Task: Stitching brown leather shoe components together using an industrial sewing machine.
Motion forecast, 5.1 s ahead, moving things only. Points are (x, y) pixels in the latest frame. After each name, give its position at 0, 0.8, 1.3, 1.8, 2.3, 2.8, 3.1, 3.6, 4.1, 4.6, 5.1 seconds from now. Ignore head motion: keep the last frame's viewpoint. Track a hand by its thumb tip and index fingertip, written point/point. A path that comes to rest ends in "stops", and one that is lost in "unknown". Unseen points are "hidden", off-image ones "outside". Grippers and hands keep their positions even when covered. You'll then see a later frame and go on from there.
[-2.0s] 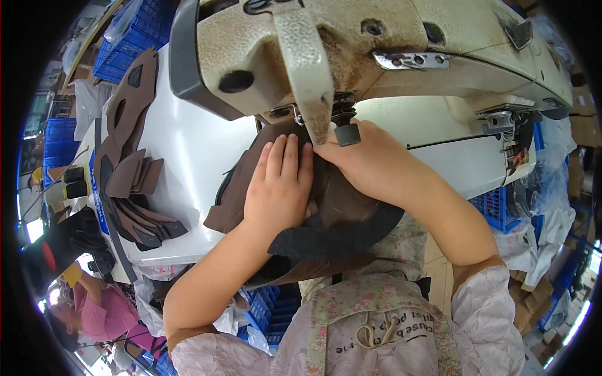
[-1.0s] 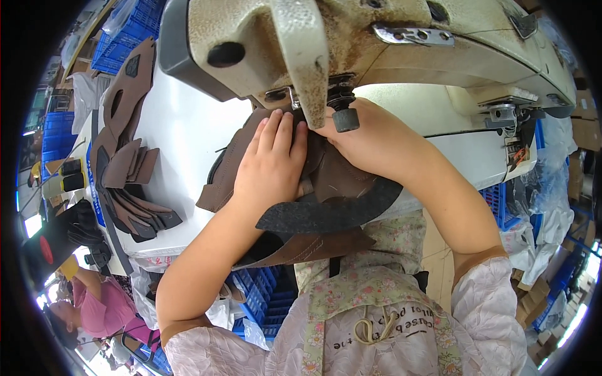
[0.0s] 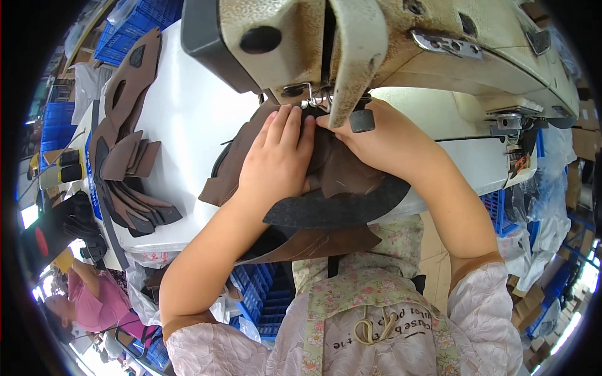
left hand: (300, 165)/(312, 114) (302, 160)/(308, 116) (302, 163)/(309, 117) (302, 160)/(307, 117) (300, 161)/(308, 117) (302, 173)/(309, 128) (293, 170)/(314, 127) (305, 155)/(313, 122) (301, 158)/(307, 123) (302, 166)/(310, 125) (311, 165)/(311, 131)
right hand: (339, 138)/(340, 124) (337, 135)/(328, 129) (332, 135)/(331, 128) (331, 133)/(331, 129) (333, 133)/(330, 130) (336, 151)/(328, 133) (334, 152)/(327, 130) (340, 140)/(339, 127) stops

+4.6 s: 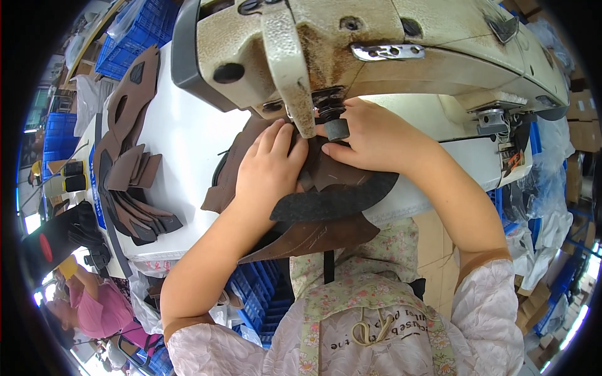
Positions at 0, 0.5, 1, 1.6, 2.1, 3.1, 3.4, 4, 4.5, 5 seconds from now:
brown leather shoe upper with black curved strip: (305, 182) (305, 181) (306, 180) (309, 176) (298, 177) (284, 174) (277, 176) (272, 174) (259, 170) (263, 160)
left hand: (295, 176)/(301, 136) (303, 174)/(301, 142) (306, 168)/(305, 135) (309, 163)/(304, 138) (303, 188)/(304, 176) (267, 184)/(287, 170) (261, 180)/(281, 170) (255, 173)/(279, 162) (244, 161)/(266, 154) (258, 188)/(240, 187)
right hand: (330, 149)/(330, 139) (331, 151)/(331, 139) (332, 150)/(337, 139) (330, 148)/(331, 125) (330, 139)/(317, 121) (327, 146)/(321, 130) (324, 143)/(326, 135) (320, 141)/(322, 133) (314, 146)/(317, 128) (314, 159)/(317, 136)

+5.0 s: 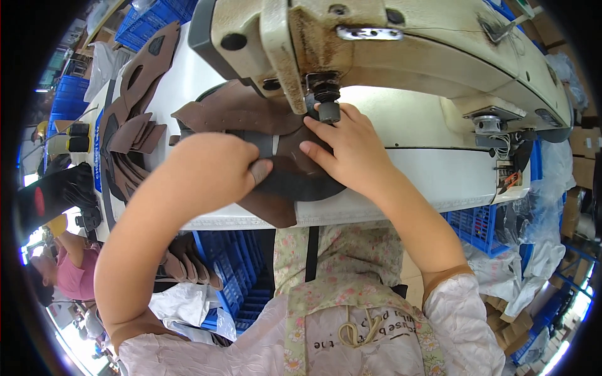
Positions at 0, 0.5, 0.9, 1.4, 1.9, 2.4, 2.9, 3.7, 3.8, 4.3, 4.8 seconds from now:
left hand: (251, 166)/(235, 163) (287, 176)/(301, 143) (303, 176)/(318, 131) (289, 166)/(311, 134) (287, 167)/(314, 140) (283, 177)/(317, 145) (281, 178)/(316, 146) (288, 179)/(321, 161) (288, 180)/(321, 162) (291, 180)/(322, 163) (293, 180)/(320, 163)
right hand: (309, 147)/(316, 126) (343, 190)/(326, 147) (348, 178)/(334, 145) (344, 167)/(331, 149) (352, 168)/(340, 155) (355, 176)/(345, 166) (349, 190)/(342, 175) (342, 190)/(338, 180) stops

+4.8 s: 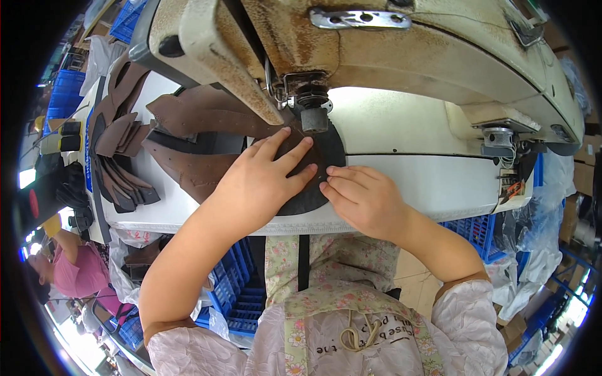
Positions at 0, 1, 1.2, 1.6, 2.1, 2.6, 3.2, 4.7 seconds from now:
left hand: (283, 186)/(312, 168) (287, 187)/(312, 168) (289, 186)/(313, 167) (290, 183)/(314, 167) (294, 182)/(315, 165) (293, 183)/(314, 165) (301, 180)/(325, 159) (288, 175)/(291, 127)
right hand: (335, 200)/(329, 187) (334, 201)/(329, 192) (334, 200)/(331, 192) (335, 200)/(331, 190) (336, 197)/(332, 188) (336, 196)/(331, 187) (347, 191)/(342, 182) (353, 182)/(356, 177)

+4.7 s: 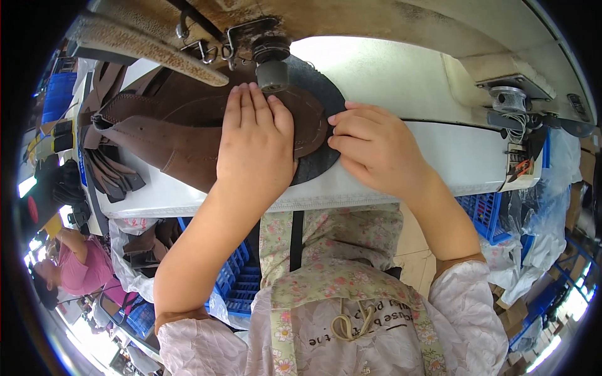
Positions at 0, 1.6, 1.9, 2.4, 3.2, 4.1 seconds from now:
brown leather shoe upper with black curved strip: (216, 122) (215, 117) (216, 116) (217, 115) (209, 120) (207, 115)
dark sewing machine handwheel: (577, 128) (571, 114) (566, 111) (577, 128) stops
left hand: (274, 148)/(272, 97) (277, 143)/(296, 85) unknown

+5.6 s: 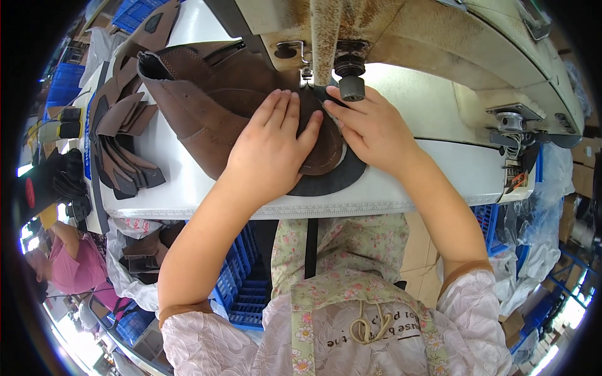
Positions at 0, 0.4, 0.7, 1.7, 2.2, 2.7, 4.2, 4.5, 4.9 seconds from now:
brown leather shoe upper with black curved strip: (246, 111) (244, 109) (244, 104) (242, 87) (246, 84) (252, 85) (249, 89) stops
left hand: (290, 163)/(319, 111) (293, 143)/(306, 111) (289, 142)/(305, 110) (283, 130)/(304, 101) (268, 140)/(303, 113) (266, 147)/(303, 125) (281, 151)/(309, 134) (282, 151)/(310, 133) (278, 154)/(304, 132)
right hand: (343, 126)/(331, 106) (346, 125)/(334, 110) (348, 125)/(334, 111) (354, 139)/(329, 116) (343, 157)/(330, 146) (339, 166)/(328, 154) (324, 169)/(323, 160) stops

